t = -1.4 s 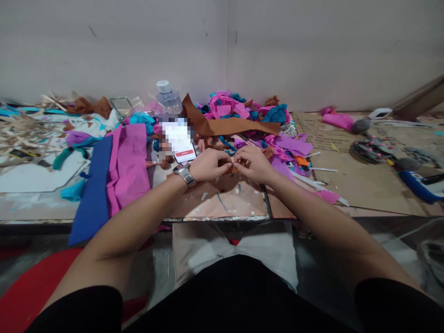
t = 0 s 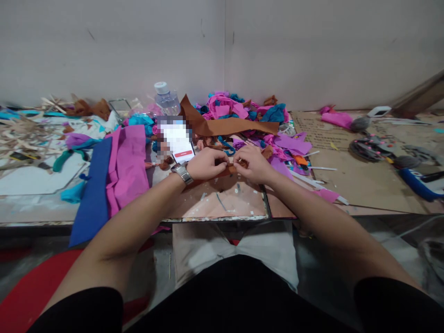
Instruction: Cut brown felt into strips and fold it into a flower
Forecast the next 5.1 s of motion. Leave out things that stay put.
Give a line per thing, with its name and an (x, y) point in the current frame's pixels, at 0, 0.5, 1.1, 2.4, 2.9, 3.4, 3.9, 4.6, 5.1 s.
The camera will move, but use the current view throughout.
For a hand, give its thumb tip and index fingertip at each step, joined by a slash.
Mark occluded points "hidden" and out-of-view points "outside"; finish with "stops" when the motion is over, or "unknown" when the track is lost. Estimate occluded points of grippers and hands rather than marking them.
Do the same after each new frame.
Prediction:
brown felt strip on a thin stick: (228, 170) (228, 169) (227, 170) (220, 175) (214, 184) stops
left hand: (225, 165)/(227, 168) (225, 166)/(226, 168) (223, 164)/(226, 168) (229, 168)/(227, 172) (229, 174)/(224, 177) (229, 174)/(226, 177) (231, 166)/(228, 172) (231, 165)/(225, 173) (232, 166)/(223, 172)
right hand: (236, 165)/(236, 167) (238, 164)/(239, 165) (238, 164)/(238, 166) (232, 167)/(232, 167) stops

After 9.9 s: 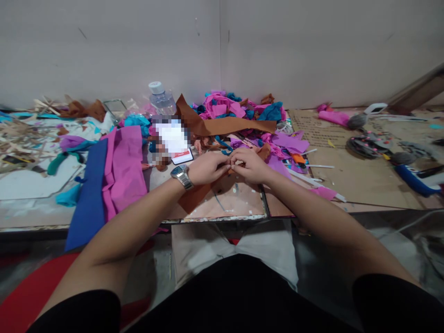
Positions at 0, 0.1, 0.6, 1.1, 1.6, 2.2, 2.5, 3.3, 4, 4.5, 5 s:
brown felt strip on a thin stick: (207, 188) (207, 188) (207, 188) (206, 188) (206, 187) (206, 187) (205, 188) (205, 187) (207, 181) (218, 164) (222, 154)
left hand: (230, 166)/(226, 170) (229, 167)/(226, 170) (229, 168)/(227, 170) (229, 168)/(227, 170) (229, 166)/(226, 169) (228, 168)/(226, 171) (228, 167)/(227, 168) (228, 167)/(228, 169) (228, 163)/(225, 168) (218, 162)/(221, 164) (217, 152)/(222, 155)
right hand: (232, 166)/(234, 170) (232, 166)/(234, 169) (233, 167)/(234, 169) (234, 167)/(234, 170) (232, 166)/(232, 167) (232, 166)/(233, 168) (233, 165)/(233, 167) (232, 165)/(233, 167) (233, 160)/(235, 162) (241, 152)/(241, 155) (248, 148)/(248, 150)

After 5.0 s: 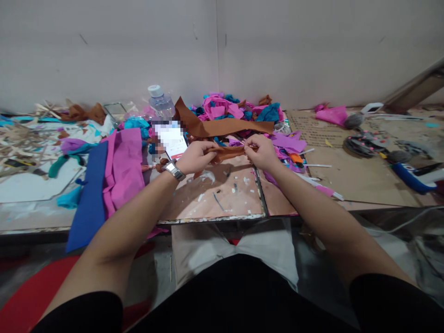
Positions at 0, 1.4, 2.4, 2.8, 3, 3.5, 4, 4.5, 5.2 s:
brown felt strip on a thin stick: (221, 154) (212, 138) (225, 160) (226, 162) (226, 164) (224, 161) (223, 162) (225, 164) (226, 165)
left hand: (216, 153)/(220, 156) (176, 127)/(181, 131) (224, 163)/(229, 154) (220, 161)/(229, 155) (217, 161)/(228, 154) (213, 159)/(223, 156) (212, 160)/(222, 154) (217, 162)/(228, 156) (221, 165)/(225, 160)
right hand: (246, 148)/(246, 150) (252, 141)/(253, 144) (238, 157)/(238, 159) (236, 160)/(237, 162) (234, 161)/(235, 163) (236, 158)/(236, 161) (236, 159)/(235, 161) (234, 160)/(234, 162) (233, 161)/(234, 163)

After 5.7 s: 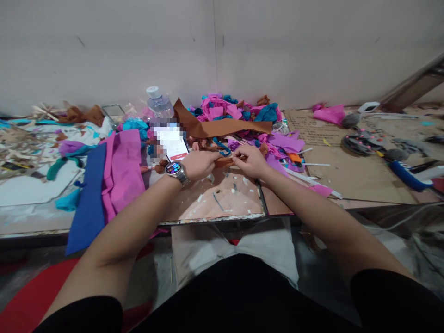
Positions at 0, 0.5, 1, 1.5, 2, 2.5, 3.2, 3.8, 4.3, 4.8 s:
brown felt strip on a thin stick: (222, 163) (222, 158) (220, 152) (215, 147) (226, 169) (223, 174) (213, 177) stops
left hand: (212, 161)/(222, 157) (211, 159)/(219, 155) (205, 147)/(213, 144) (192, 138)/(204, 135) (226, 163)/(224, 166) (228, 167)/(222, 172) (226, 168)/(219, 175) (226, 172)/(221, 175) (223, 171)/(217, 173) (224, 173)/(214, 177)
right hand: (234, 159)/(235, 161) (242, 152)/(242, 154) (247, 146)/(247, 148) (251, 143)/(250, 147) (231, 161)/(232, 163) (228, 165)/(230, 167) stops

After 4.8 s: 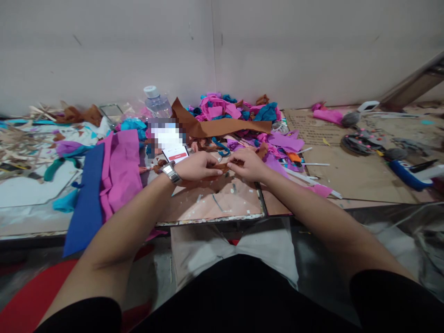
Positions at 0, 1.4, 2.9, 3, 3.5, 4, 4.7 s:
brown felt strip on a thin stick: (211, 179) (216, 157) (217, 154) (217, 155) (217, 151) (221, 166) (220, 173)
left hand: (222, 173)/(213, 177) (211, 143)/(199, 160) (212, 143)/(201, 152) (213, 144)/(202, 152) (209, 140)/(198, 148) (224, 163)/(218, 163) (225, 167)/(219, 172)
right hand: (228, 165)/(228, 167) (239, 151)/(239, 154) (241, 149)/(241, 154) (241, 150)/(241, 154) (245, 146)/(245, 151) (231, 160)/(232, 163) (227, 165)/(228, 167)

